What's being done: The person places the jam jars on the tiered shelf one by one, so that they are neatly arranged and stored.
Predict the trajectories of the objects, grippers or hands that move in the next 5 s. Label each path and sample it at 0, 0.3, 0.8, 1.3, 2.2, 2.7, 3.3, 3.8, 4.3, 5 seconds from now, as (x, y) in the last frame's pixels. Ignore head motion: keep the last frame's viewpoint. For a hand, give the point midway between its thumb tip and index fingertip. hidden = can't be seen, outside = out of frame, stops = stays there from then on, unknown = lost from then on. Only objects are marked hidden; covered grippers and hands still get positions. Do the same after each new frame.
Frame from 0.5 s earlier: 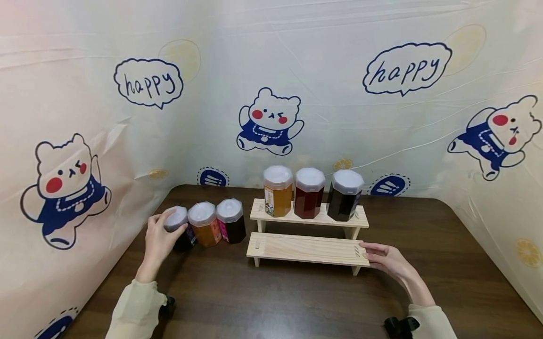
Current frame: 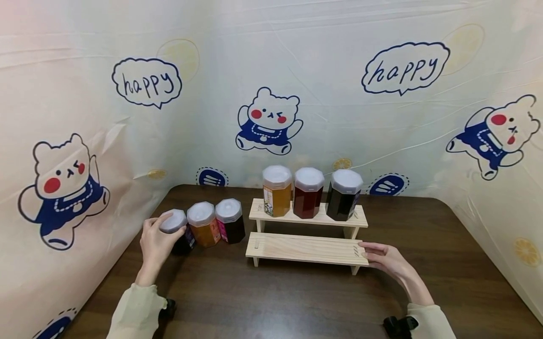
dark jam jar with purple label: (177, 233) (179, 237) (185, 240) (208, 237) (253, 230) (279, 230) (304, 231) (324, 234) (340, 237) (345, 237)
left hand: (169, 222) (170, 226) (176, 229) (200, 226) (248, 221) (277, 221) (305, 222) (324, 226) (340, 229) (346, 228)

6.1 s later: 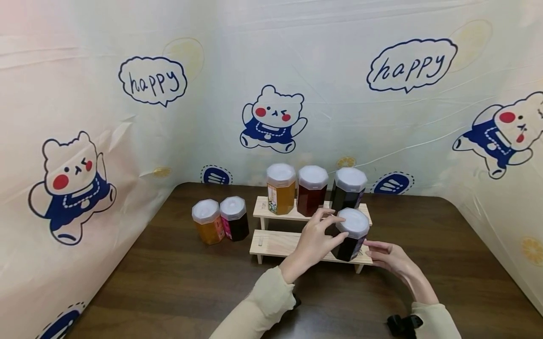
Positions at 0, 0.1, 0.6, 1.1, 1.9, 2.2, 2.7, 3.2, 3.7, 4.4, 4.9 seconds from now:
left hand: (338, 228) (335, 227) (312, 222) (285, 215) (249, 211) (237, 209) (218, 207) (205, 208) (204, 212) (204, 214) (201, 216)

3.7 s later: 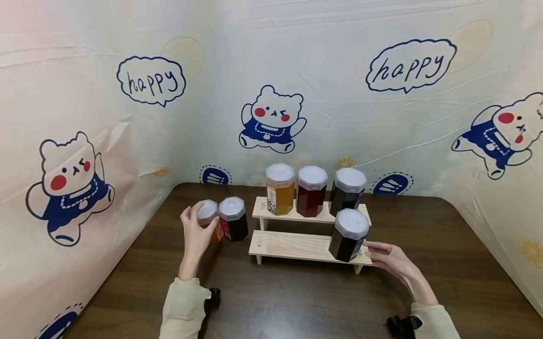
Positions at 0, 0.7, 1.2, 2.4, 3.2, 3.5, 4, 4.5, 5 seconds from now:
orange jam jar with orange label: (207, 222) (207, 223) (205, 226) (211, 219) (247, 226) (258, 228) (282, 232) (301, 232) (311, 232)
left hand: (203, 212) (203, 215) (200, 217) (207, 210) (244, 217) (255, 221) (281, 225) (300, 225) (310, 225)

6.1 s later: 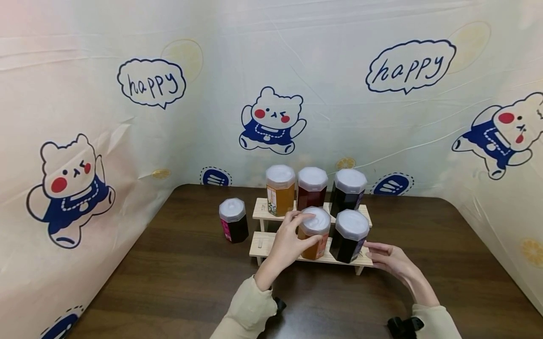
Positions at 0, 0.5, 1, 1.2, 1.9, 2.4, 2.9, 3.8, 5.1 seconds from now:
left hand: (311, 227) (299, 221) (272, 210) (265, 209) (238, 205) (231, 207) (228, 208) (227, 211) (221, 209)

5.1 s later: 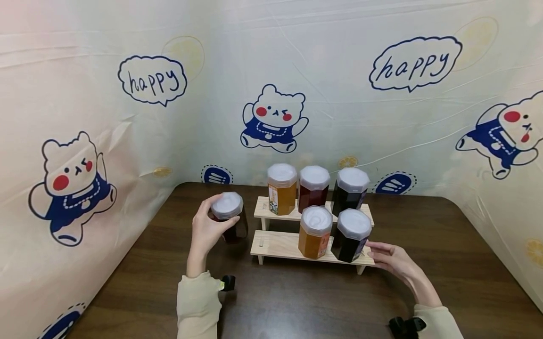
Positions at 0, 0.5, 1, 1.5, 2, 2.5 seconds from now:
dark jam jar with pink label: (231, 218) (239, 219) (258, 224) (269, 226) (277, 229) (279, 231)
left hand: (222, 208) (230, 209) (250, 212) (263, 216) (271, 220) (273, 221)

